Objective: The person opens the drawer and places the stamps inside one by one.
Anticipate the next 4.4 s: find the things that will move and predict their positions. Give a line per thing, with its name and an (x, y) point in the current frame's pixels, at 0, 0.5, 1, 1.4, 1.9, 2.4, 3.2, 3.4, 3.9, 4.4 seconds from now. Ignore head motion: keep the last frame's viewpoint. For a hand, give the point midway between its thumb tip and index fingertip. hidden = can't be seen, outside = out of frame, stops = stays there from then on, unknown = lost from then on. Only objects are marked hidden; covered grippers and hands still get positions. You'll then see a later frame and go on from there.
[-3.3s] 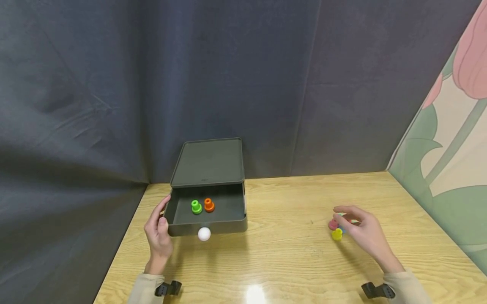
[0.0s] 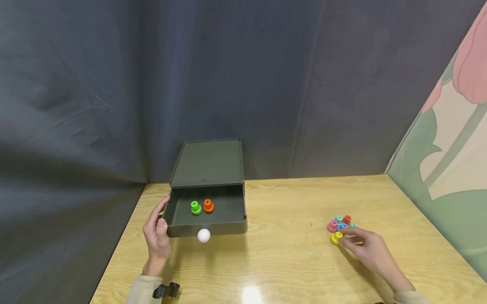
yellow stamp: (336, 238) (336, 232) (331, 226) (325, 221) (318, 217) (310, 213) (293, 204) (285, 201) (271, 198) (259, 195)
right hand: (344, 237) (345, 230) (339, 223) (334, 218) (326, 214) (319, 211) (301, 203) (294, 199) (280, 196) (269, 193)

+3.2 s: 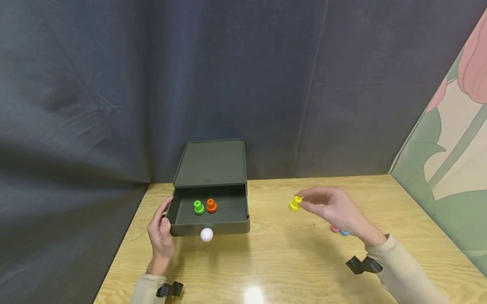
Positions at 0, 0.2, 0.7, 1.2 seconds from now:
yellow stamp: (295, 203) (288, 201) (273, 198) (261, 194)
right hand: (303, 203) (296, 199) (283, 196) (272, 193)

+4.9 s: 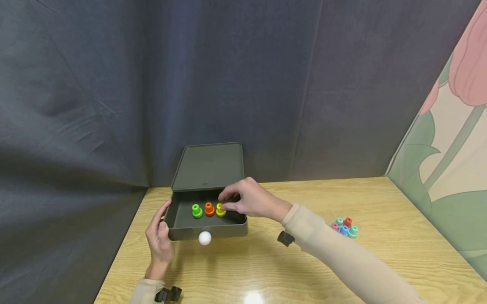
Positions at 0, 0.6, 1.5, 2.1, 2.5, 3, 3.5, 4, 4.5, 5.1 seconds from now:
dark gray drawer with white knob: (207, 226) (207, 226) (206, 226) (207, 226) (208, 224) (208, 217) (208, 213) (207, 207) (208, 202) (209, 198)
left hand: (170, 210) (171, 211) (207, 241) (209, 242) (210, 239) (210, 231) (210, 225) (210, 219) (211, 213) (213, 208)
right hand: (225, 207) (244, 191) (305, 206) (318, 222) (321, 225) (324, 232) (322, 233) (326, 234) stops

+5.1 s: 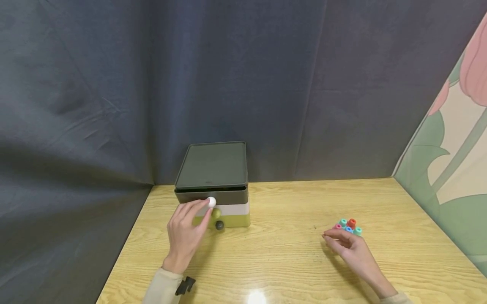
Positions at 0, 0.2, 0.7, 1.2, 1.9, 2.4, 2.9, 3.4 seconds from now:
left hand: (215, 206) (216, 204) (217, 202) (215, 203) (222, 215) (222, 215) (221, 219) (220, 224)

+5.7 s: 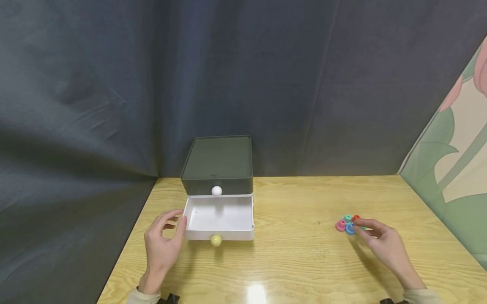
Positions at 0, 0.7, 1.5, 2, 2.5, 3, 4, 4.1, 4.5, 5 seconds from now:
blue stamp: (350, 229) (350, 229) (350, 232) (351, 230) (348, 226) (342, 224) (323, 217) (320, 216) (312, 214) (298, 212)
right hand: (358, 225) (356, 226) (357, 228) (359, 227) (357, 224) (350, 221) (331, 213) (329, 212) (320, 210) (306, 210)

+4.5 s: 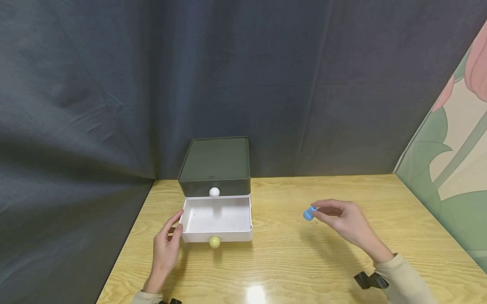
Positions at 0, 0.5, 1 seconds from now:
blue stamp: (310, 214) (296, 212) (281, 210)
right hand: (318, 210) (303, 210) (287, 207)

